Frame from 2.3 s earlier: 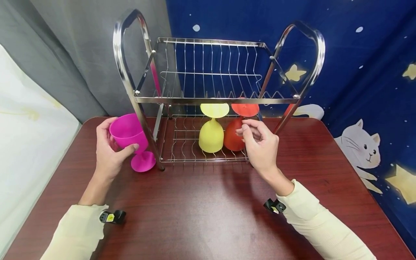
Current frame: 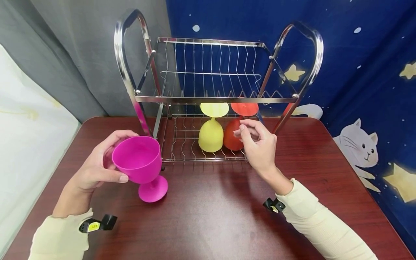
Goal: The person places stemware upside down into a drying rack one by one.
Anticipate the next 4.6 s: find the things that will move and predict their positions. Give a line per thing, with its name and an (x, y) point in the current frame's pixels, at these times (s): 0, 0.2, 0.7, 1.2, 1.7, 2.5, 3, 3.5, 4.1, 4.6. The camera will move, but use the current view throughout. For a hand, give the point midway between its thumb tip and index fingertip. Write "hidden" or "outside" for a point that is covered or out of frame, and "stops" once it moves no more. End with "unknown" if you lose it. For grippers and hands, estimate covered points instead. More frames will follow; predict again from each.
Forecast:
magenta plastic goblet: (142, 166) (143, 165) (152, 164) (163, 163) (175, 159) (183, 150) (188, 145) (190, 143) (193, 143) (194, 143)
left hand: (127, 157) (129, 157) (138, 156) (150, 155) (162, 151) (167, 142) (171, 138) (172, 137) (176, 137) (171, 135)
right hand: (236, 125) (236, 125) (237, 125) (235, 127) (230, 129) (215, 138) (209, 147) (203, 151) stops

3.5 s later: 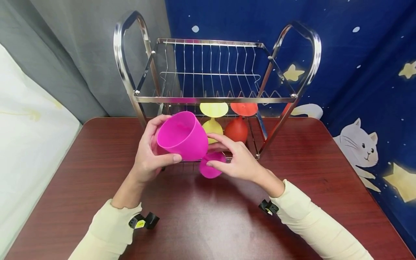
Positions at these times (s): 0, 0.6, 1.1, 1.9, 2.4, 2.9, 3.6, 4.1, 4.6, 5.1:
magenta plastic goblet: (189, 143) (192, 143) (193, 143) (194, 147) (197, 150) (199, 150) (200, 152) (200, 154) (201, 156) (202, 159)
left hand: (171, 137) (176, 137) (171, 135) (176, 143) (195, 157) (199, 158) (196, 149) (196, 150) (194, 152) (193, 159)
right hand: (203, 151) (203, 148) (204, 148) (205, 151) (205, 152) (206, 153) (206, 154) (205, 152) (211, 142) (220, 134)

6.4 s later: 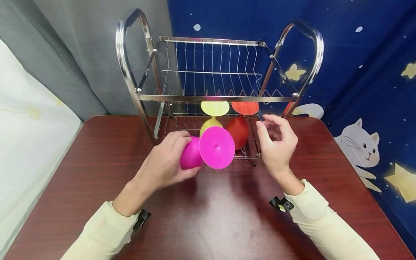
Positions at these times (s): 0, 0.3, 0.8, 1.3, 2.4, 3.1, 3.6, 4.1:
magenta plastic goblet: (204, 151) (198, 144) (187, 135) (183, 133) (185, 129) (185, 126) stops
left hand: (192, 155) (188, 151) (182, 141) (180, 137) (183, 135) (182, 133) stops
right hand: (258, 118) (270, 117) (284, 113) (283, 113) (281, 115) stops

